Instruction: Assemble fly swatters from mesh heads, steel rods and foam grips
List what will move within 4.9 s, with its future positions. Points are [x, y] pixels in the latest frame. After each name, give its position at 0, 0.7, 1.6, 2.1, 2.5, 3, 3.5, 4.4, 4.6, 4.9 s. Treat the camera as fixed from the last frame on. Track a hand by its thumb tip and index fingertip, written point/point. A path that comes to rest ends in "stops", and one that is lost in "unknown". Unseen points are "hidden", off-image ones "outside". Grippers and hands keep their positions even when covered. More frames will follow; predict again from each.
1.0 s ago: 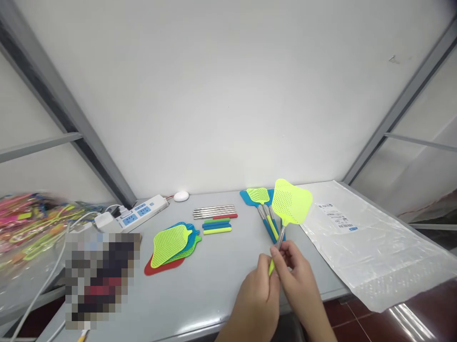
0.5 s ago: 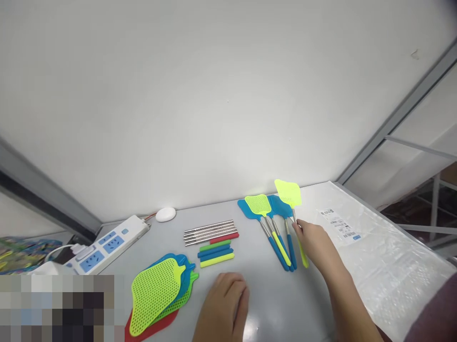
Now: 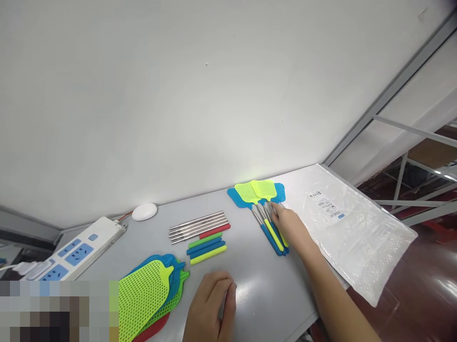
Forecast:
yellow foam grip: [208, 255] [208, 255] [229, 284] [227, 278] [224, 316] [232, 309] [242, 289] [236, 317] outside outside
telescopic steel rod: [196, 219] [196, 219] [196, 219] [201, 222] [207, 208] [301, 267] [319, 276] [261, 309] [248, 305] [234, 338]
left hand: [231, 289]/[237, 292] [217, 281]/[222, 283] [217, 301]/[220, 294] [218, 294]/[221, 285] outside/[211, 341] [241, 329]/[241, 333] [250, 302]/[252, 312] [245, 335]/[250, 322] [164, 336]/[206, 307] outside
right hand: [273, 212]/[271, 206] [274, 215]/[272, 206] [202, 223]/[203, 221] [198, 224]/[201, 222] [209, 218]/[210, 217] [286, 279]/[295, 298] [310, 270]/[315, 312] [252, 269]/[246, 301] [241, 273]/[231, 317] [215, 318]/outside

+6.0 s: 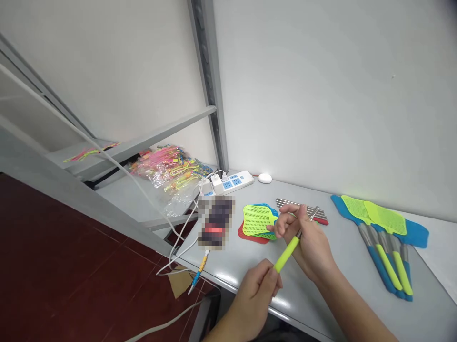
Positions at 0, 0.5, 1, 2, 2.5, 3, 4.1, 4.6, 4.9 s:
yellow foam grip: [286, 255] [268, 248] [255, 267] [303, 281] [327, 288] hidden hidden hidden hidden
telescopic steel rod: [302, 229] [284, 222] [267, 231] [286, 246] [342, 272] [353, 281] [353, 284] [353, 259] [353, 258]
yellow mesh swatter head: [258, 219] [258, 219] [258, 219] [346, 230] [400, 257] [411, 268] [417, 266] [402, 245] [414, 249]
left hand: [275, 267]/[278, 289] [260, 267]/[249, 284] [259, 242]/[265, 257] [285, 252]/[288, 262] [338, 276]/[342, 287] [351, 287]/[350, 299] [351, 284]/[354, 298] [350, 261]/[347, 281] [353, 265]/[346, 276]
right hand: [301, 205]/[281, 211] [282, 204]/[268, 220] [260, 218]/[255, 234] [368, 239]/[356, 236] [428, 273]/[409, 261] [452, 292]/[421, 279] [385, 266]/[383, 284] [372, 246]/[373, 270] [377, 245]/[373, 268]

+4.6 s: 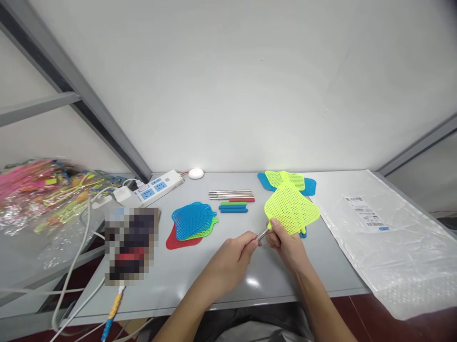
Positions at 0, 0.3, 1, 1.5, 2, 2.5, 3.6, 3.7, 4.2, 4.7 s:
yellow foam grip: hidden hidden hidden hidden [198, 255] [196, 249] [172, 238] [176, 236] [175, 236] [193, 241]
telescopic steel rod: [260, 237] [261, 235] [246, 240] [268, 239] [261, 235] [275, 234] [305, 225] [311, 224] [319, 229] [317, 225]
yellow mesh swatter head: [291, 209] [296, 210] [285, 220] [322, 203] [329, 218] [391, 214] outside outside hidden hidden
left hand: [257, 240]/[258, 258] [260, 242]/[257, 253] [243, 244]/[241, 253] [260, 246]/[257, 266] [255, 240]/[246, 253] [252, 239]/[244, 249] [227, 232]/[216, 242] [236, 230]/[224, 241] [223, 228]/[215, 241] [176, 232]/[179, 248]
right hand: [272, 219]/[276, 237] [275, 217]/[276, 236] [251, 230]/[255, 246] [282, 220]/[288, 236] [281, 222]/[290, 245] [275, 220]/[282, 244] [345, 209]/[342, 234] [323, 209]/[323, 233] [313, 218]/[318, 243] [321, 211]/[325, 236]

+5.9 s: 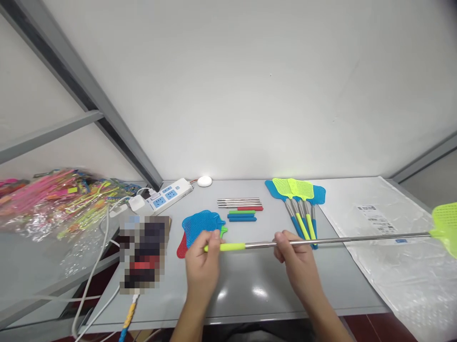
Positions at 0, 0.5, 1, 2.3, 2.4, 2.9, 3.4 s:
yellow foam grip: [226, 247] [220, 245] [235, 248] [218, 244] [208, 245] [216, 241] [226, 240]
telescopic steel rod: [325, 240] [310, 237] [298, 241] [255, 237] [246, 237] [244, 236] [251, 237]
yellow mesh swatter head: [448, 228] [447, 222] [400, 229] [323, 226] [307, 225] [291, 228] [306, 231]
left hand: [217, 233]/[221, 247] [208, 231]/[212, 240] [224, 233]/[229, 247] [203, 232]/[210, 241] [194, 234]/[201, 242] [204, 229]/[210, 239] [221, 229]/[226, 238]
right hand: [277, 233]/[284, 259] [307, 228]/[310, 253] [278, 237]/[283, 261] [314, 239]/[296, 244] [339, 229]/[313, 229] [295, 229]/[292, 239] [311, 232]/[308, 241]

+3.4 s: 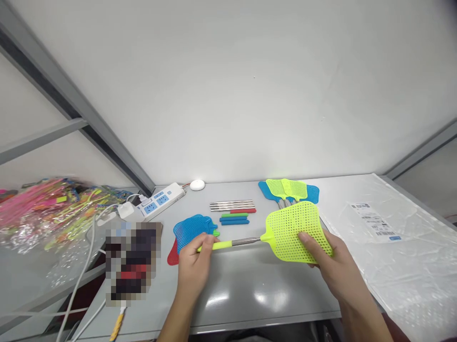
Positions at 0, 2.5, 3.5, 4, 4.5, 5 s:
yellow foam grip: [216, 245] [304, 233] stops
telescopic steel rod: [243, 241] [300, 210] stops
yellow mesh swatter head: [296, 233] [298, 191] stops
blue foam grip: [235, 222] [235, 222] [243, 243] [245, 251] stops
telescopic steel rod: hidden [233, 197] [224, 203] [228, 184] [258, 228] [252, 233]
left hand: [210, 235]/[216, 243] [230, 240]/[230, 250] [235, 246]/[236, 242] [245, 255]/[243, 252] [247, 252]/[248, 259] [249, 253]/[250, 259]
right hand: [298, 235]/[296, 244] [308, 211]/[303, 210] [222, 204]/[224, 206] [229, 187]/[228, 184] [261, 211]/[260, 213] [247, 219]/[245, 219]

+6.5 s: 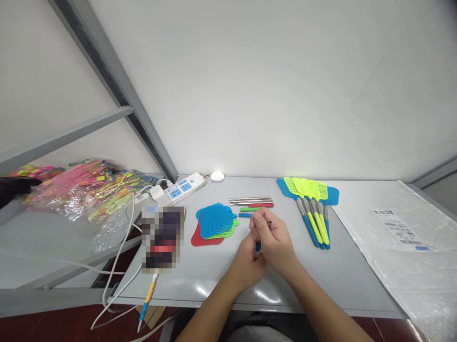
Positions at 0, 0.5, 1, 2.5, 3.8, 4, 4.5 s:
blue foam grip: [258, 247] hidden hidden [178, 264] outside outside outside
telescopic steel rod: [267, 228] [266, 235] [265, 232] [169, 240] [280, 314] [304, 341] outside
blue mesh swatter head: [216, 219] [216, 219] [216, 219] [216, 222] [334, 278] [339, 281] [360, 294]
left hand: [269, 251]/[273, 235] [266, 246]/[272, 251] [266, 247]/[276, 241] [184, 275]/[177, 249] outside outside outside
right hand: [255, 214]/[252, 229] [253, 224]/[252, 241] [251, 224]/[252, 239] [212, 235]/[207, 231] [352, 294]/[359, 315] [374, 311]/[362, 291] [405, 340]/[385, 304]

